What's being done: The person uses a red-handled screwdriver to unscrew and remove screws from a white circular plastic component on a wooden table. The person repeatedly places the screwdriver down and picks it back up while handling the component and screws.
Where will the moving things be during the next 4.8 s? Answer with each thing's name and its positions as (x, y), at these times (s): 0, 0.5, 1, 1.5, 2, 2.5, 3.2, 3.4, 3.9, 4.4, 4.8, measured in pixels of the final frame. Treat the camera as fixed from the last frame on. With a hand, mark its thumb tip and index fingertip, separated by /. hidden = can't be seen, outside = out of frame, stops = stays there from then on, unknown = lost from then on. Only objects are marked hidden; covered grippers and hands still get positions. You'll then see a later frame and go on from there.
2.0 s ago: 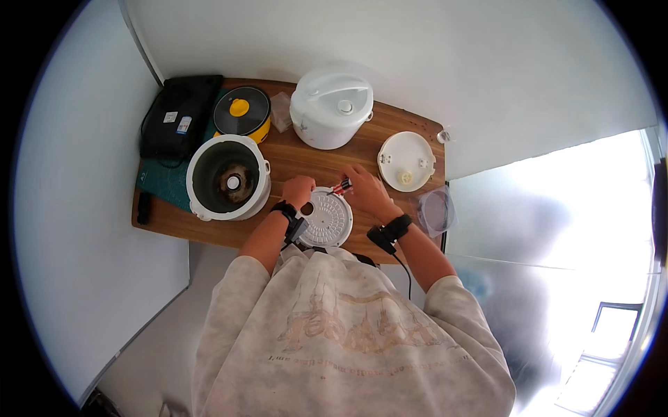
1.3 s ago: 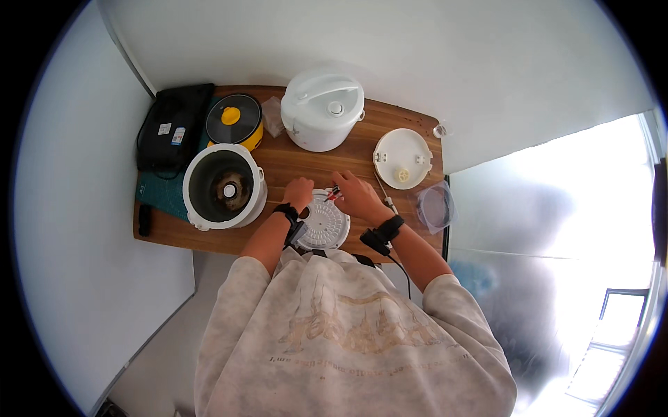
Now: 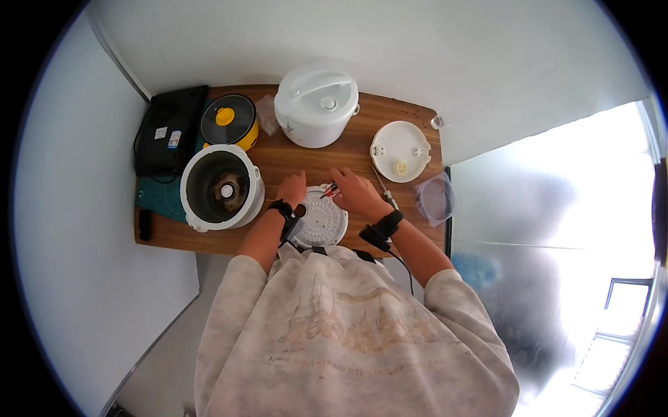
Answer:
red-handled screwdriver: (331, 190) (330, 190) (331, 190) (331, 190) (335, 192) (352, 205) (353, 192) stops
left hand: (302, 185)/(299, 178) (298, 189)/(299, 190) (302, 194)/(299, 190) (301, 191)/(301, 190) (304, 189)/(304, 184) (301, 188)/(299, 183) (292, 207)/(289, 199) (296, 208)/(292, 200) (291, 216)/(288, 210) (299, 223)/(297, 224) (302, 222)/(300, 216)
right hand: (336, 193)/(334, 179) (336, 193)/(335, 179) (336, 194)/(333, 178) (337, 194)/(334, 178) (340, 196)/(343, 181) (361, 207)/(369, 199) (359, 204)/(368, 197) (359, 206)/(366, 197) (359, 203)/(360, 196) (347, 211)/(346, 205) (300, 211)/(303, 211)

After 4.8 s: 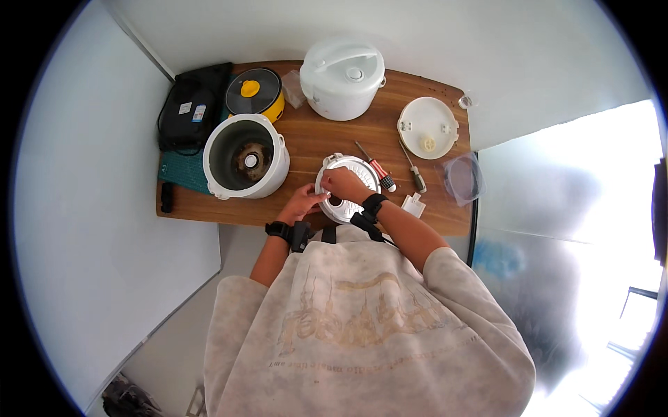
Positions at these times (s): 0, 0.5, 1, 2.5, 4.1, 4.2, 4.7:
red-handled screwdriver: (377, 168) (377, 168) (377, 168) (377, 168) (401, 156) (393, 149) (347, 156)
left hand: (327, 195)/(325, 190) (327, 195)/(325, 188) (327, 195)/(326, 187) (319, 186)/(313, 179) (323, 178)/(322, 170) (328, 177)/(327, 168) (330, 177)/(328, 170)
right hand: (324, 184)/(328, 183) (322, 184)/(325, 184) (321, 183)/(328, 183) (367, 186)/(370, 184) (404, 158)/(416, 155) (400, 150)/(412, 150) (351, 150)/(366, 147)

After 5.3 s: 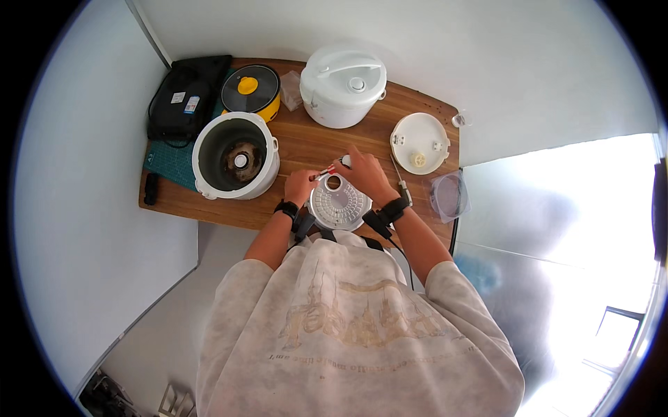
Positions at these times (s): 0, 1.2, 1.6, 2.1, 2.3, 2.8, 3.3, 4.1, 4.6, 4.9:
right hand: (335, 164)/(350, 160) (330, 170)/(329, 149) (326, 167)/(330, 150) (326, 168)/(330, 155) (327, 168)/(330, 153) (327, 165)/(333, 151) (323, 167)/(325, 151) (324, 163)/(337, 152) stops

